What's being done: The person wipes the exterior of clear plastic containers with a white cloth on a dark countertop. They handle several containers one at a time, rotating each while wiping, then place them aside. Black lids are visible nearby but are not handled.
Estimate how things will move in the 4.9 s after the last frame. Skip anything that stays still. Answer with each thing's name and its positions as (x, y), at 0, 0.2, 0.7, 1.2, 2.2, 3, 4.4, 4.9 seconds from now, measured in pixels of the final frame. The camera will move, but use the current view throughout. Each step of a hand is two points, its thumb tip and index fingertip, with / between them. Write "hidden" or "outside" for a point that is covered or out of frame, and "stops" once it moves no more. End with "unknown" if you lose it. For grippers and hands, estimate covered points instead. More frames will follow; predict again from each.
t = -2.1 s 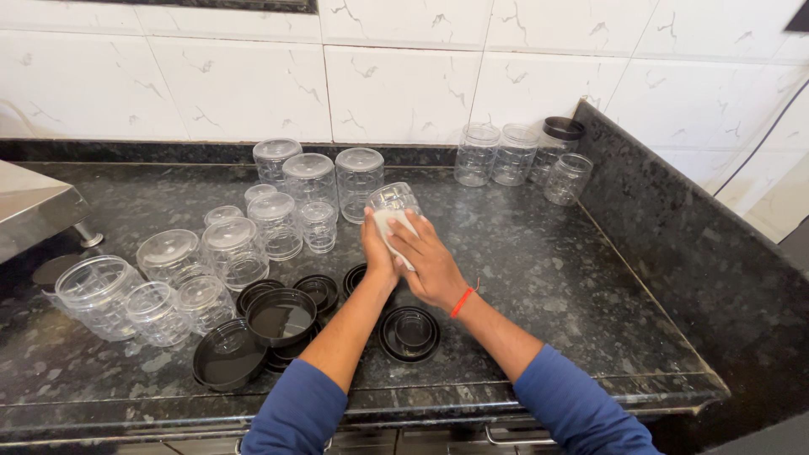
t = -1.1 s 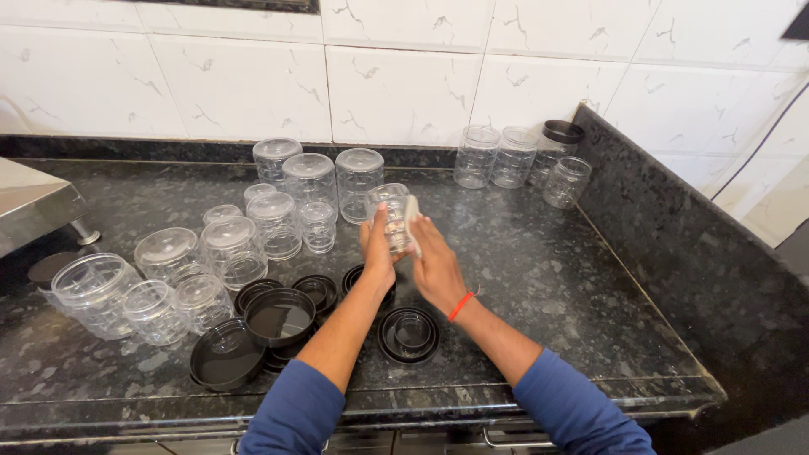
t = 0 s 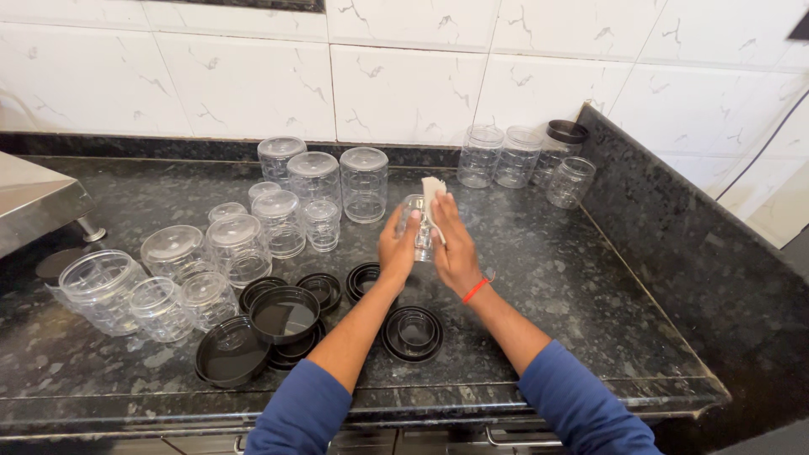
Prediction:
clear plastic jar: (418, 227) (408, 222) (419, 229) (410, 218) (434, 231) (425, 231) (409, 214) (412, 223)
white cloth: (434, 200) (414, 212) (433, 201) (423, 212) (461, 209) (442, 202) (430, 212) (423, 208)
left hand: (416, 215)/(404, 206) (396, 207)/(393, 203) (402, 208)/(423, 216) (392, 207)/(404, 206) (414, 215)/(428, 216) (418, 217)/(415, 212) (384, 205)/(398, 202) (407, 217)/(401, 211)
right hand: (432, 231)/(432, 202) (419, 241)/(414, 215) (436, 230)/(435, 200) (422, 242)/(423, 212) (463, 221)/(460, 200) (442, 228)/(446, 200) (435, 229)/(436, 206) (420, 241)/(420, 212)

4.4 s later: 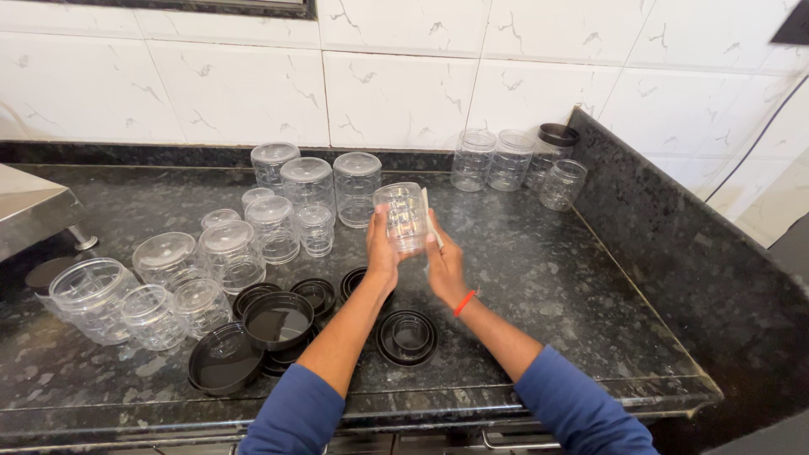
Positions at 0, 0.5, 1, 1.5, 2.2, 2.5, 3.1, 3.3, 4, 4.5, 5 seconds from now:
clear plastic jar: (403, 217) (405, 226) (415, 231) (410, 221) (391, 220) (404, 223) (414, 225) (401, 223) (382, 213) (386, 214) (395, 206)
white cloth: (423, 215) (416, 211) (431, 199) (426, 252) (399, 219) (404, 219) (436, 223) (421, 242) (402, 220) (394, 229) (416, 257)
left hand: (377, 208)/(392, 206) (401, 220)/(395, 215) (407, 220)/(408, 209) (380, 213)/(405, 205) (378, 214)/(383, 216) (384, 217)/(396, 215) (393, 215)/(404, 209) (378, 213)/(388, 210) (358, 212)/(379, 210) (367, 208)/(387, 207) (369, 209)/(403, 206)
right hand: (429, 232)/(430, 209) (414, 244)/(413, 215) (424, 233)/(431, 198) (444, 229)/(424, 231) (402, 256)/(398, 225) (403, 251)/(396, 222) (438, 227)/(436, 209) (426, 237)/(426, 219) (410, 249)/(403, 229) (403, 255)/(395, 238) (434, 232)/(416, 231)

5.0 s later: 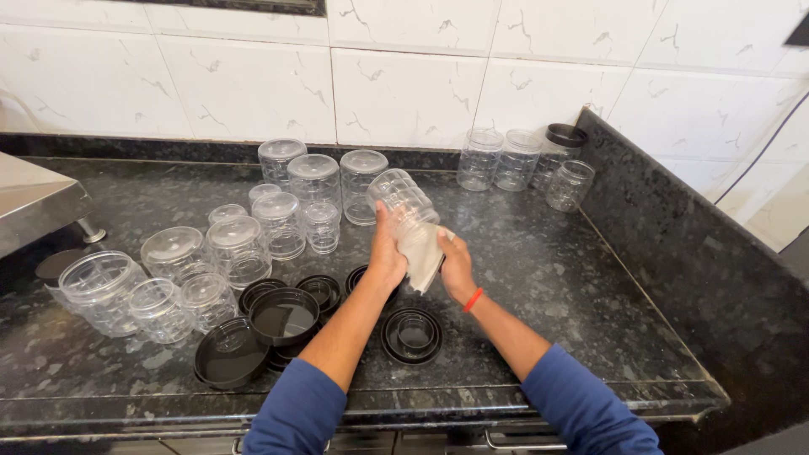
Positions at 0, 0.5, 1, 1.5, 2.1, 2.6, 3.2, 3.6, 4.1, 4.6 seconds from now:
clear plastic jar: (402, 203) (399, 219) (417, 208) (400, 203) (414, 207) (418, 211) (402, 213) (408, 214) (408, 216) (423, 216)
white cloth: (422, 255) (427, 221) (444, 217) (436, 227) (419, 234) (421, 235) (408, 232) (413, 234) (407, 232) (415, 230)
left hand: (376, 206)/(410, 204) (394, 204)/(405, 222) (392, 212)/(394, 213) (387, 207)/(398, 207) (403, 214)/(407, 214) (406, 221)/(410, 220) (391, 208)/(398, 206) (382, 211)/(397, 208) (393, 212)/(401, 208) (406, 216)/(418, 215)
right hand: (441, 230)/(423, 229) (428, 241)/(426, 221) (445, 234)/(445, 218) (445, 232)/(441, 213) (421, 255)/(409, 234) (426, 252)/(409, 233) (422, 261)/(400, 237) (422, 252)/(410, 231) (408, 270)/(396, 247) (425, 260)/(412, 240)

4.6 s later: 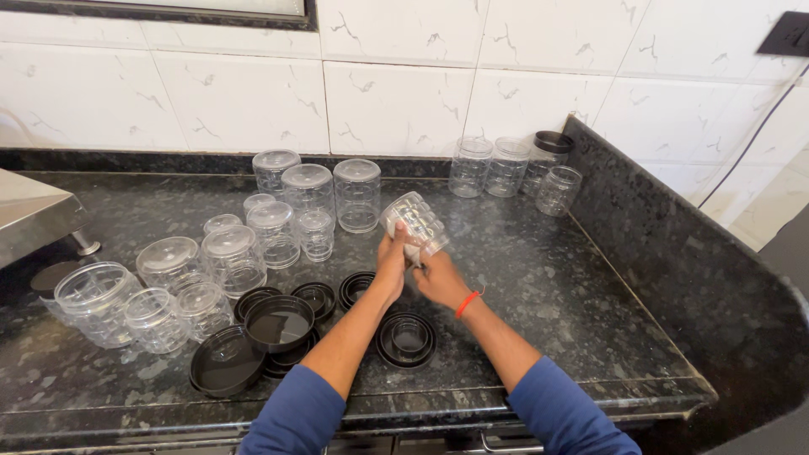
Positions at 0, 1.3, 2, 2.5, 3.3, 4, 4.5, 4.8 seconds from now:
left hand: (397, 224)/(409, 223) (411, 228)/(421, 228) (415, 229)/(418, 232) (412, 229)/(414, 229) (401, 227)/(401, 223) (414, 227)/(416, 230) stops
right hand: (417, 267)/(404, 248) (422, 254)/(418, 230) (426, 259)/(420, 230) (421, 272)/(409, 243) (412, 268)/(402, 242) (421, 269)/(415, 256) (425, 263)/(413, 235) (419, 269)/(410, 250)

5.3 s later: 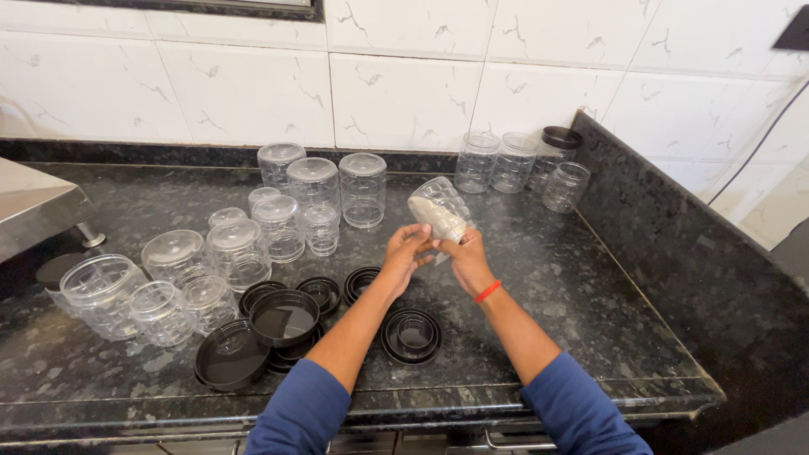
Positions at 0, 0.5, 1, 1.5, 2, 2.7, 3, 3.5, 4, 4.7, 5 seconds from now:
clear plastic jar: (441, 210) (428, 218) (428, 216) (438, 214) (422, 218) (398, 213) (400, 213) (418, 221) stops
white cloth: (439, 220) (428, 230) (424, 227) (435, 229) (423, 231) (417, 240) (431, 243) (414, 227) (427, 238) (430, 229) (429, 237)
left hand: (425, 227)/(424, 226) (423, 230)/(427, 224) (418, 225)/(425, 223) (418, 226)/(422, 223) (416, 224)/(418, 215) (393, 214)/(387, 215) (400, 215)/(389, 213) (414, 221)/(401, 220) (404, 221)/(413, 210) (407, 225)/(410, 217) (411, 221)/(420, 216)
right hand: (435, 243)/(432, 224) (423, 256)/(418, 232) (424, 264)/(418, 242) (429, 250)/(423, 230) (430, 254)/(422, 225) (418, 256)/(409, 236) (439, 237)/(428, 227) (423, 265)/(409, 239) (439, 248)/(425, 228) (431, 243)/(422, 227) (424, 257)/(417, 239)

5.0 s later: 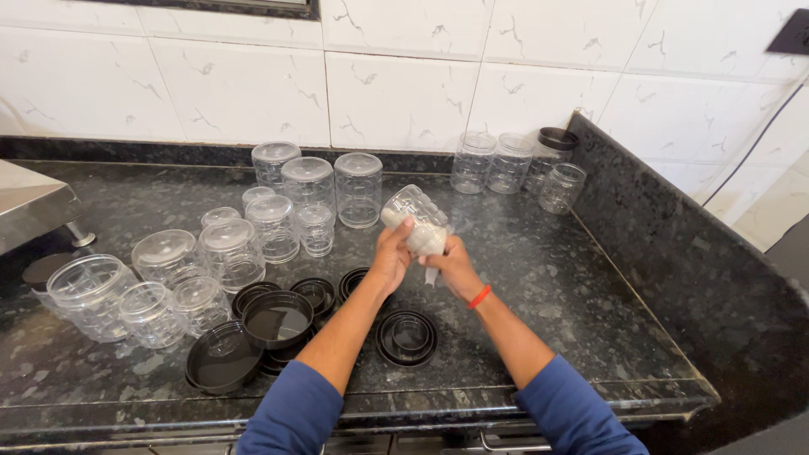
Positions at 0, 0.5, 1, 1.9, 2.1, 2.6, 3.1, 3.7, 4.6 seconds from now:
clear plastic jar: (415, 216) (431, 209) (422, 215) (424, 217) (421, 217) (423, 215) (420, 214) (417, 216) (350, 226)
white cloth: (423, 236) (430, 222) (426, 229) (426, 231) (420, 234) (425, 228) (421, 231) (428, 235) (363, 241)
left hand: (406, 220)/(415, 215) (407, 224)/(411, 217) (411, 221)/(416, 215) (415, 224)/(420, 217) (412, 219)/(420, 227) (411, 220)/(414, 222) (410, 218)/(406, 221) (412, 224)/(418, 212) (339, 226)/(349, 233)
right hand: (419, 257)/(411, 238) (429, 236)/(422, 228) (429, 247)/(420, 226) (434, 248)/(423, 227) (423, 264)/(415, 243) (424, 245)/(422, 225) (420, 257)/(415, 240) (441, 238)/(428, 219) (374, 269)/(356, 255)

